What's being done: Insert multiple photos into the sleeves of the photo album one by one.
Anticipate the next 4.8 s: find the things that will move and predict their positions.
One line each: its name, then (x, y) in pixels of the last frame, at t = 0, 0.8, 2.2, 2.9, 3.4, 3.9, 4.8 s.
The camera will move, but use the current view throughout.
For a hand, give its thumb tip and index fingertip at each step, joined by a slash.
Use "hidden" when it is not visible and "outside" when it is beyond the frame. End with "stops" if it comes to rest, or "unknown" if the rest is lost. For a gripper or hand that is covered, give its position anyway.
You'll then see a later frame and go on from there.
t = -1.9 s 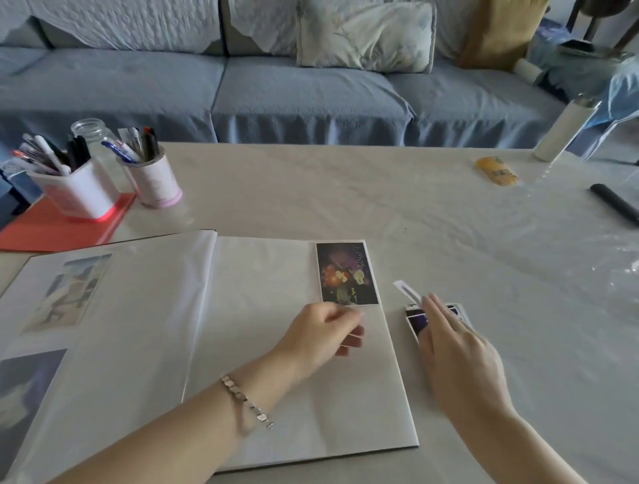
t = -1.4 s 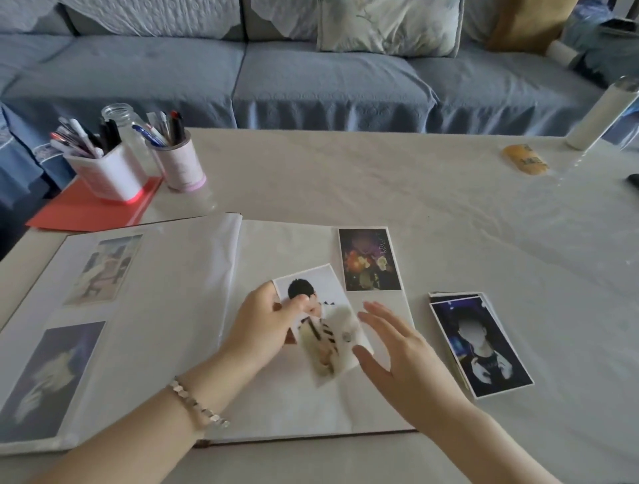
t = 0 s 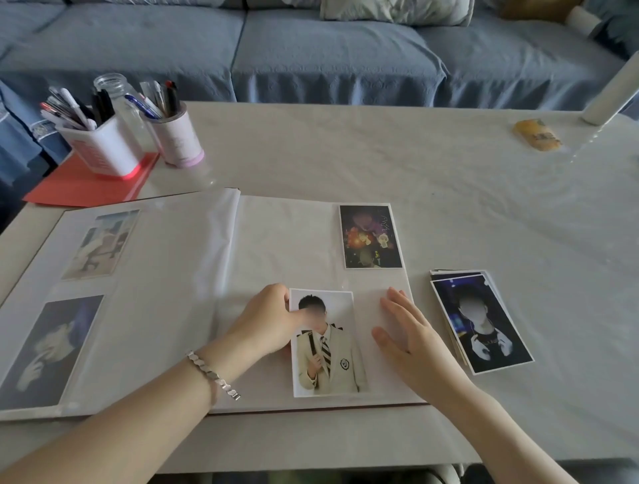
photo of man in cream blazer with microphone: (327, 343) (332, 341) (388, 336) (395, 334) (384, 338) hidden hidden
dark photo of man in black top: (480, 322) (480, 322) (480, 322) (480, 322) (480, 322) (476, 312) (312, 271)
clear two-pocket album sleeve page: (381, 294) (381, 294) (383, 296) (386, 294) (378, 288) (319, 292) (300, 302)
left hand: (328, 318)/(297, 312) (313, 304)/(294, 318) (369, 329)/(354, 329) (371, 321)/(352, 281) (370, 277)/(343, 247) (312, 286)/(310, 281) (317, 267)/(322, 286)
right hand: (372, 324)/(378, 292) (373, 330)/(373, 299) (410, 314)/(413, 297) (423, 300)/(411, 299) (394, 310)/(395, 282) (443, 322)/(460, 302) (304, 307)/(298, 288)

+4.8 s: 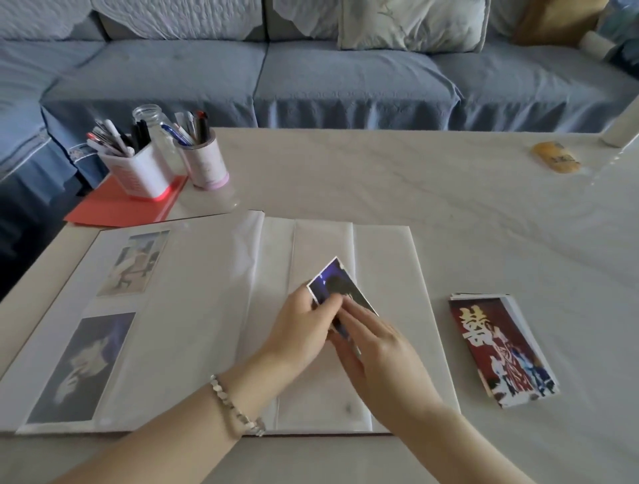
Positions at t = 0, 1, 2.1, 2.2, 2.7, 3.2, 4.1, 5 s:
dark photo of man in black top: (339, 294) (392, 241) (363, 258) (363, 259) (366, 256) (338, 246) (324, 242) (322, 255)
clear two-pocket album sleeve page: (319, 324) (319, 324) (319, 324) (319, 324) (326, 310) (322, 308) (325, 304) (321, 316)
left hand: (342, 290)/(346, 308) (336, 258)/(321, 227) (337, 254)/(320, 224) (334, 248)/(312, 222) (303, 247)/(288, 233) (304, 257)/(296, 230) (313, 257)/(306, 215) (320, 283)/(311, 241)
right hand: (330, 329)/(323, 310) (409, 242)/(405, 243) (379, 256)/(376, 261) (379, 258)/(375, 262) (384, 259)/(379, 264) (362, 246)/(354, 248) (349, 242)/(350, 248) (429, 294)/(424, 290)

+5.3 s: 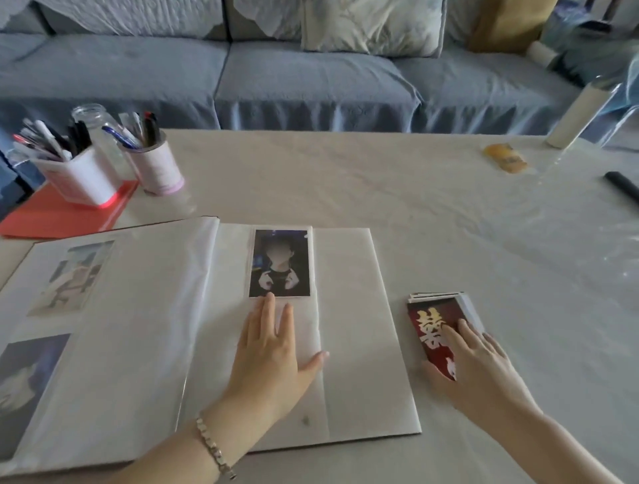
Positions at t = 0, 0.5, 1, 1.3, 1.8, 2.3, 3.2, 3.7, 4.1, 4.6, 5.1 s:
red photo with Chinese characters: (446, 341) (445, 352) (366, 348) (378, 358) (392, 357) (357, 352) (335, 377) (322, 373) (320, 376) (278, 371) (282, 373)
left hand: (324, 345)/(283, 297) (311, 364)/(289, 338) (308, 342)/(299, 343) (313, 348)/(307, 347) (316, 359)/(312, 358) (310, 358)/(303, 372) (313, 362)/(310, 372) (263, 335)/(225, 299) (256, 346)/(244, 318) (256, 344)/(246, 315) (266, 347)/(252, 317)
right hand: (421, 367)/(436, 340) (429, 342)/(424, 342) (344, 359)/(344, 338) (361, 354)/(381, 304) (402, 331)/(400, 325) (382, 339)/(374, 322) (358, 359)/(349, 366) (345, 357)/(330, 350) (349, 360)/(344, 350) (316, 349)/(307, 357) (312, 356)/(310, 358)

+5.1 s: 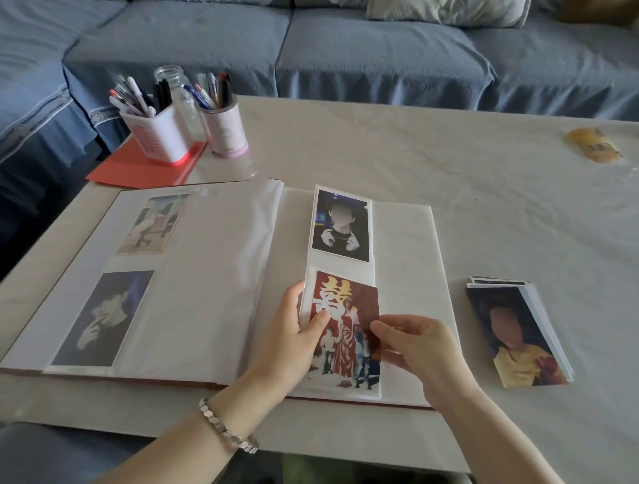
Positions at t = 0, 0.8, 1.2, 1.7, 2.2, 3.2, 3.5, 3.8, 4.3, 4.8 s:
red photo with Chinese characters: (342, 329) (333, 327) (330, 339) stops
photo of person in yellow top: (515, 334) (515, 334) (510, 332) (530, 348) (375, 276) (348, 231) (353, 231) (347, 231) (352, 235) (369, 225)
left hand: (326, 305)/(312, 276) (330, 310)/(312, 276) (342, 324)/(353, 289) (394, 321)/(395, 285) (376, 250)/(375, 277) (336, 212)/(327, 229) (344, 215)/(335, 230) (347, 207)/(342, 224) (346, 223)/(338, 232) (354, 203)/(346, 208)
right hand: (369, 320)/(368, 321) (365, 319)/(362, 318) (478, 335)/(493, 311) (505, 333)/(500, 320) (383, 296)/(384, 266) (374, 250)/(403, 214) (385, 248)/(398, 215) (393, 244)/(380, 223) (389, 250)/(384, 241) (399, 260)/(393, 231)

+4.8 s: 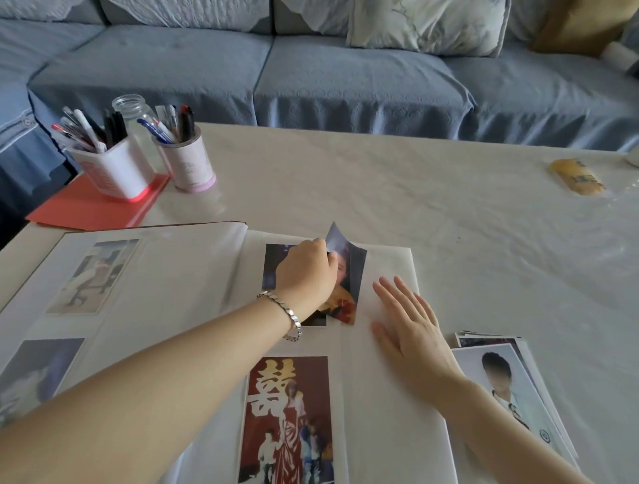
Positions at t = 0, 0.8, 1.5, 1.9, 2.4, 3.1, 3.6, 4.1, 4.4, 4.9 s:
photo of person in yellow top: (340, 276) (363, 284) (387, 289) (387, 291) (391, 295) stops
photo of man in cream blazer with backpack strap: (511, 401) (511, 401) (511, 401) (511, 401) (512, 413) (512, 424) (516, 381) (351, 373) (294, 377) (313, 427)
left hand: (325, 250)/(317, 254) (342, 272)/(341, 283) (362, 299)/(356, 290) (356, 292)/(355, 269) (370, 331)/(380, 314) (365, 357)/(379, 353) (399, 370)/(411, 367) (326, 318)/(327, 329) (282, 318)/(282, 321) (311, 354)/(307, 362)
right hand: (375, 318)/(369, 280) (385, 313)/(391, 287) (389, 319)/(397, 295) (390, 324)/(397, 307) (474, 455)/(497, 409) (458, 411)/(480, 378) (520, 394)/(515, 375) (356, 397)/(357, 344) (347, 422)/(380, 349) (362, 409)/(387, 347)

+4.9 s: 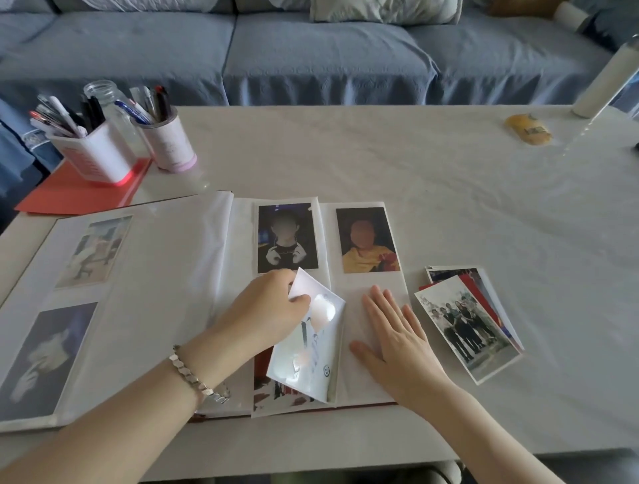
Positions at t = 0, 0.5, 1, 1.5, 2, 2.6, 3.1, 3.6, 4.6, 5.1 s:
photo of man in cream blazer with backpack strap: (309, 335) (308, 337) (310, 330) (320, 328) (334, 337) (356, 345) (379, 338) (379, 337) (388, 336) hidden
clear two-pocket album sleeve page: (372, 293) (372, 293) (372, 293) (372, 293) (372, 293) (372, 293) (372, 293) (372, 293) (376, 292) (334, 285)
left hand: (302, 289)/(300, 298) (303, 289)/(301, 296) (309, 286)/(308, 284) (311, 285)/(307, 283) (316, 295)/(309, 303) (336, 318)/(321, 301) (356, 318)/(345, 302) (371, 330)/(341, 284) (369, 327)/(344, 293) (320, 256)/(318, 271)
right hand: (350, 331)/(367, 282) (352, 331)/(367, 281) (352, 334)/(368, 282) (377, 360)/(369, 294) (375, 349)/(383, 304) (392, 341)/(392, 304) (396, 336)/(395, 302) (396, 338)/(392, 304) (407, 325)/(418, 289) (353, 351)/(333, 303)

